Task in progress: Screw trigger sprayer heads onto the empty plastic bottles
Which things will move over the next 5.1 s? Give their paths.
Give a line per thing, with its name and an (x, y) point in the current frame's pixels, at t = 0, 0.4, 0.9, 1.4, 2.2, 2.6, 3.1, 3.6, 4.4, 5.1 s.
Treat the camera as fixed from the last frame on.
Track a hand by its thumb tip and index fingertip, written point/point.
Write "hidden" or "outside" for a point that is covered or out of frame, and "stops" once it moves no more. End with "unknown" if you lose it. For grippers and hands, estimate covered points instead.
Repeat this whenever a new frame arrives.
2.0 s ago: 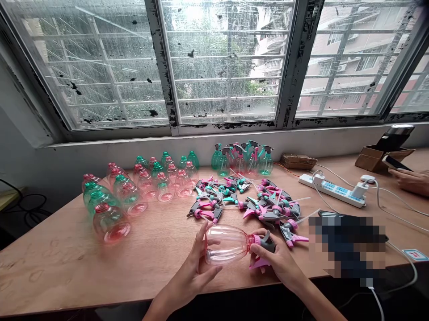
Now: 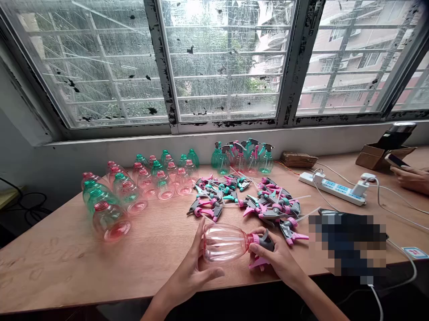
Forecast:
left hand: (222, 268)/(203, 218) (221, 265)/(205, 219) (218, 263)/(204, 220) (218, 264)/(203, 219) (220, 263)/(207, 219) (219, 259)/(205, 219) (214, 269)/(200, 222) (211, 270)/(204, 227) (211, 274)/(199, 225) (211, 277)/(202, 228)

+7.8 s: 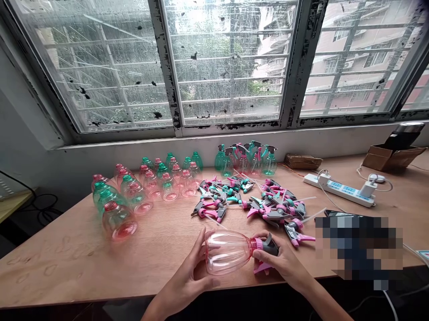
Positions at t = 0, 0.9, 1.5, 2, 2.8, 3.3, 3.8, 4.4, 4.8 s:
right hand: (252, 250)/(253, 243) (252, 250)/(253, 243) (252, 249)/(254, 243) (252, 249)/(253, 243) (252, 249)/(253, 243) (252, 249)/(253, 243) (252, 249)/(253, 244) (251, 252)/(252, 246) (253, 254)/(254, 253)

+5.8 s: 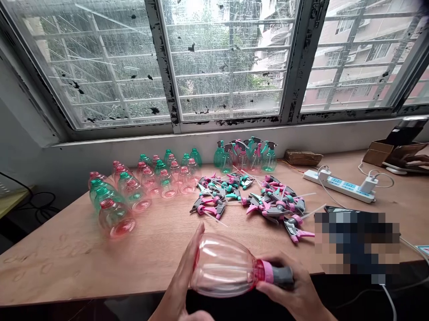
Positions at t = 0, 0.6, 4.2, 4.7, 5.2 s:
pink translucent bottle: (225, 266) (220, 265) hidden (208, 159) (208, 159)
pink and grey sprayer head: (278, 276) (269, 280) hidden (208, 146) (208, 146)
green translucent bottle: (196, 158) (196, 158) (207, 155) (249, 267) (213, 243)
left hand: (216, 303)/(199, 237) (206, 292)/(203, 234) unknown
right hand: (256, 283)/(255, 271) (252, 290)/(250, 273) (212, 140)/(214, 139) (274, 232)/(275, 236) (255, 247)/(263, 253)

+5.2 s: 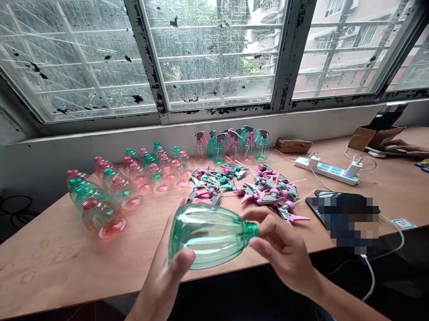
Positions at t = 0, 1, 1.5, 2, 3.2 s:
green translucent bottle: (209, 236) (201, 233) (197, 224) (199, 226) (222, 236)
teal and grey sprayer head: hidden hidden (266, 147) (278, 203) (268, 228)
left hand: (184, 221)/(188, 212) (182, 228)/(198, 228) (182, 219)/(197, 216) (181, 222)/(198, 222) (221, 258)/(199, 211)
right hand: (252, 238)/(260, 243) (265, 175)/(265, 172) (273, 152)/(277, 139) (282, 203)/(279, 186) (248, 237)/(250, 235)

